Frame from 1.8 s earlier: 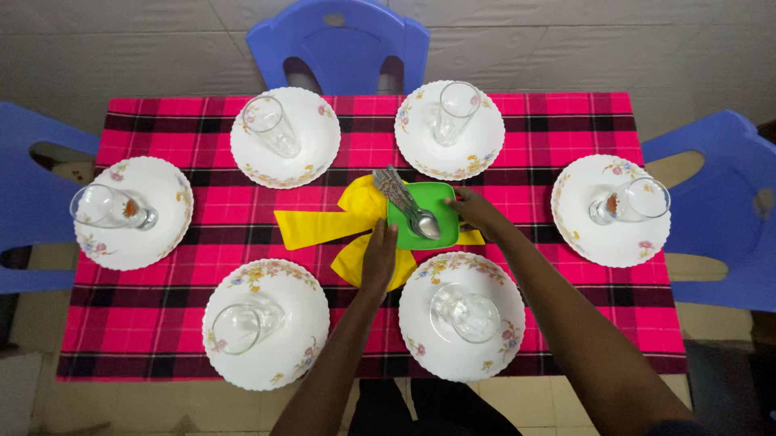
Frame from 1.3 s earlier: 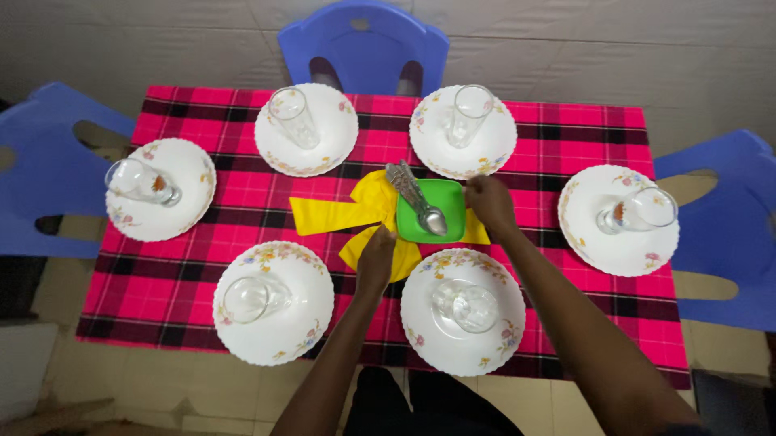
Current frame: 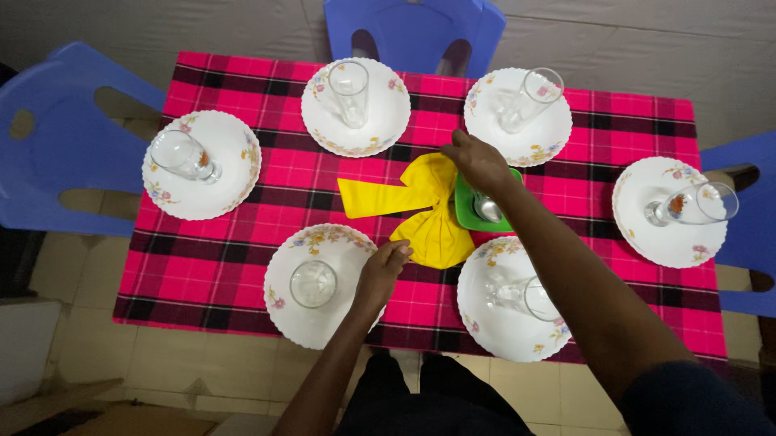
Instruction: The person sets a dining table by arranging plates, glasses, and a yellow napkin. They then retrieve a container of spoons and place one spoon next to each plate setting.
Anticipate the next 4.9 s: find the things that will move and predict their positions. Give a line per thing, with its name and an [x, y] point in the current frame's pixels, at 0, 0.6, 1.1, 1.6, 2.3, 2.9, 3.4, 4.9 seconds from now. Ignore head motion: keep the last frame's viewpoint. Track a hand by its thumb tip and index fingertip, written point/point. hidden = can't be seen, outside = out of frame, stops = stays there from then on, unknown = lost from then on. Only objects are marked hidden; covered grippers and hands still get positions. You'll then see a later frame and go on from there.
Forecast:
metal spoon: hidden hidden hidden [469, 184] [511, 207] [513, 257] [590, 290] [570, 315]
left hand: [404, 248]/[408, 244] [408, 245]/[413, 241] [407, 251]/[412, 248] [410, 251]/[415, 249] [462, 242]/[456, 231] [545, 283]/[538, 258] [587, 329]/[572, 293] [535, 363]/[531, 356]
right hand: [459, 162]/[444, 151] [456, 170]/[449, 163] [459, 163]/[448, 158] [466, 162]/[462, 153] [582, 208]/[581, 203] [565, 317]/[559, 309] [611, 356]/[606, 351] [594, 356]/[599, 364]

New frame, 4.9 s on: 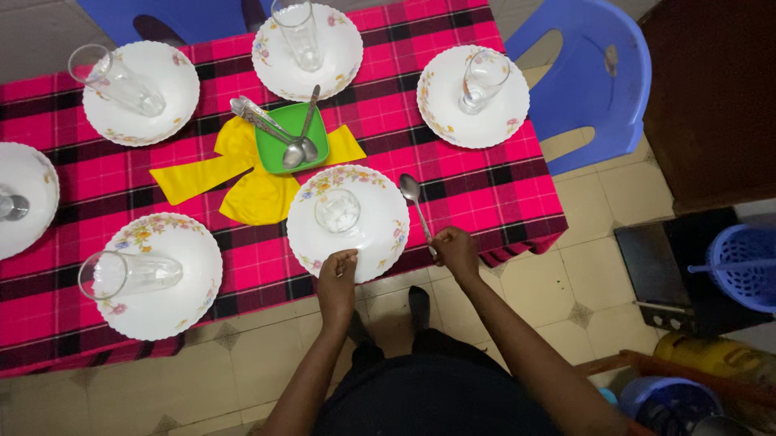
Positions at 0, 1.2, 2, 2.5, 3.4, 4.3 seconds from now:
metal spoon: [308, 121] [308, 121] [308, 121] [308, 121] [311, 129] [216, 232]
left hand: [354, 257]/[355, 253] [353, 260]/[355, 254] [312, 254]/[313, 247] [247, 243]/[250, 236] [198, 206]/[211, 204] [187, 249]/[200, 247]
right hand: [428, 238]/[435, 244] [427, 242]/[433, 225] [444, 178]/[443, 179] [321, 136]/[308, 120] [288, 119]/[290, 116] [200, 262]/[208, 263]

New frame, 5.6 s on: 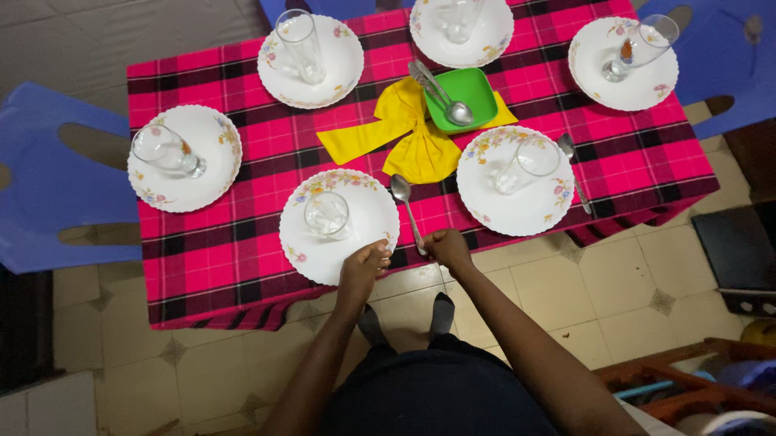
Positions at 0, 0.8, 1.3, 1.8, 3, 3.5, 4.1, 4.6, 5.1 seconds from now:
metal spoon: hidden hidden hidden hidden hidden hidden [468, 37] [446, 129] [591, 124]
left hand: [380, 245]/[386, 242] [380, 246]/[386, 242] [379, 248]/[387, 244] [387, 217]/[395, 213] [387, 142]/[388, 135] [396, 142]/[394, 137] [417, 145]/[419, 142] [467, 152]/[477, 151] [633, 137]/[627, 132]
right hand: [420, 243]/[422, 249] [412, 249]/[426, 241] [416, 249]/[424, 233] [462, 171]/[449, 187] [413, 59]/[427, 54] [418, 66]/[427, 55] [468, 17]/[469, 21] [498, 155]/[496, 154] [643, 151]/[633, 160]

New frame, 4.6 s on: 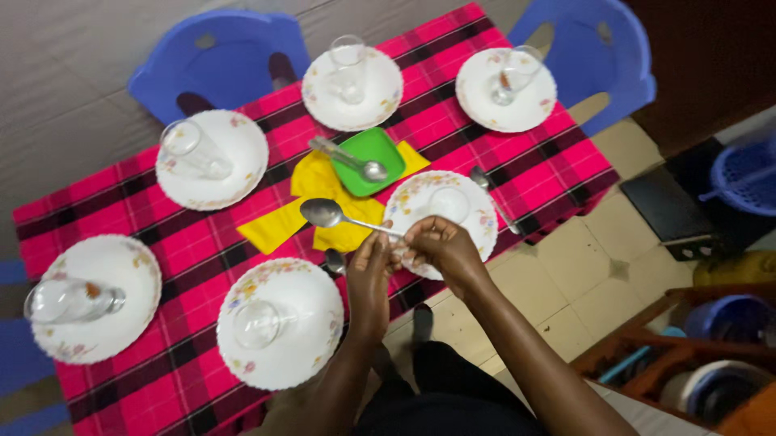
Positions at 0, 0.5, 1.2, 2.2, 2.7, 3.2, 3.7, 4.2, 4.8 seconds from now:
metal spoon: [355, 222] [460, 196] [553, 130] [498, 21] [464, 51] [473, 50] [480, 42] [479, 38] [476, 50]
left hand: [380, 241]/[392, 233] [526, 195]/[521, 187] [630, 107]/[623, 109] [582, 92]/[558, 116] [569, 100]/[549, 118] [565, 97]/[548, 112] [567, 94]/[548, 114] [570, 95]/[550, 114] [581, 123]/[558, 144]
right hand: [412, 235]/[411, 232] [541, 199]/[536, 207] [649, 104]/[641, 109] outside [513, 12]/[508, 18] [520, 13]/[519, 16] [526, 7]/[529, 5] [531, 7]/[530, 2] outside

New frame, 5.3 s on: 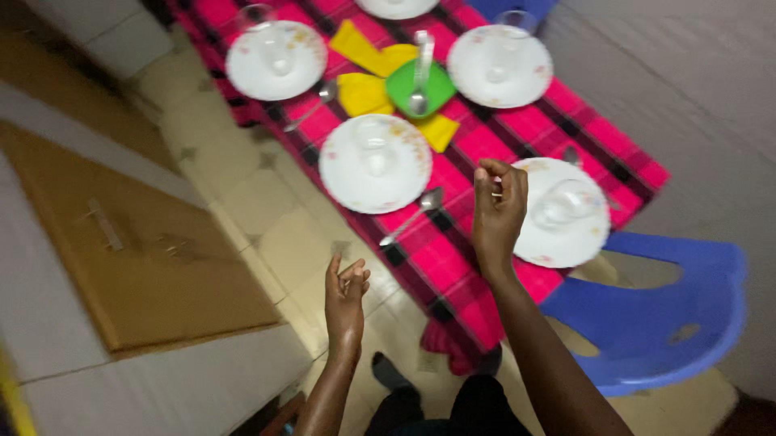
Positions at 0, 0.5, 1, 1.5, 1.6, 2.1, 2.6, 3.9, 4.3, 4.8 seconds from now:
metal spoon: hidden hidden hidden hidden [400, 70] [394, 59] outside outside outside outside
left hand: [358, 267]/[337, 257] [274, 212]/[266, 201] [287, 109]/[287, 99] [295, 85]/[306, 82] [294, 73]/[306, 71] [295, 56]/[309, 64] [307, 64]/[324, 75] outside outside outside
right hand: [480, 170]/[482, 165] [407, 91]/[409, 97] [432, 62]/[435, 59] [405, 51]/[421, 38] [408, 55]/[417, 49] [416, 44]/[423, 48] [404, 2]/[410, 7] outside outside outside/[194, 1]

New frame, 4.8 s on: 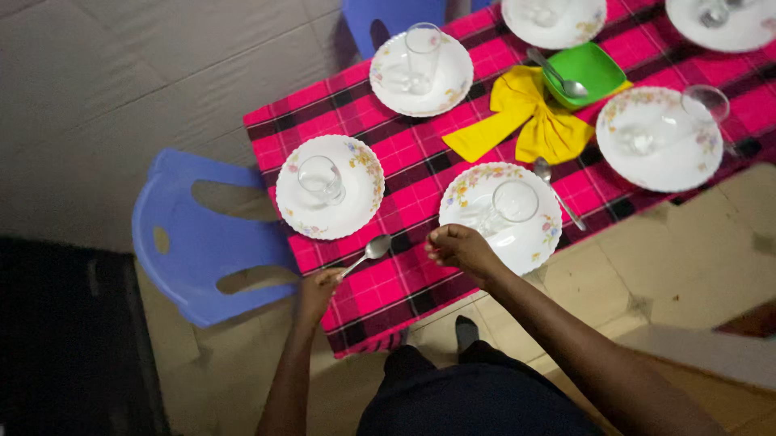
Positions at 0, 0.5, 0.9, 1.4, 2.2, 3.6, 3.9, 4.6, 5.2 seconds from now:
metal spoon: [361, 258] [370, 256] [361, 252] [365, 252] [347, 253] [357, 245] [351, 250] stops
left hand: [341, 276]/[345, 270] [347, 267]/[350, 261] [348, 269]/[347, 253] [349, 263]/[349, 257] [338, 262]/[335, 253] [321, 260]/[322, 255] [320, 260]/[317, 250] [475, 262]/[474, 256] [613, 215]/[614, 191]
right hand: [437, 235]/[432, 244] [424, 248]/[417, 255] [429, 254]/[420, 263] [435, 258]/[426, 266] [435, 261]/[428, 271] [410, 236]/[407, 234] [410, 238]/[408, 237] [482, 244]/[467, 244] [618, 182]/[596, 190]

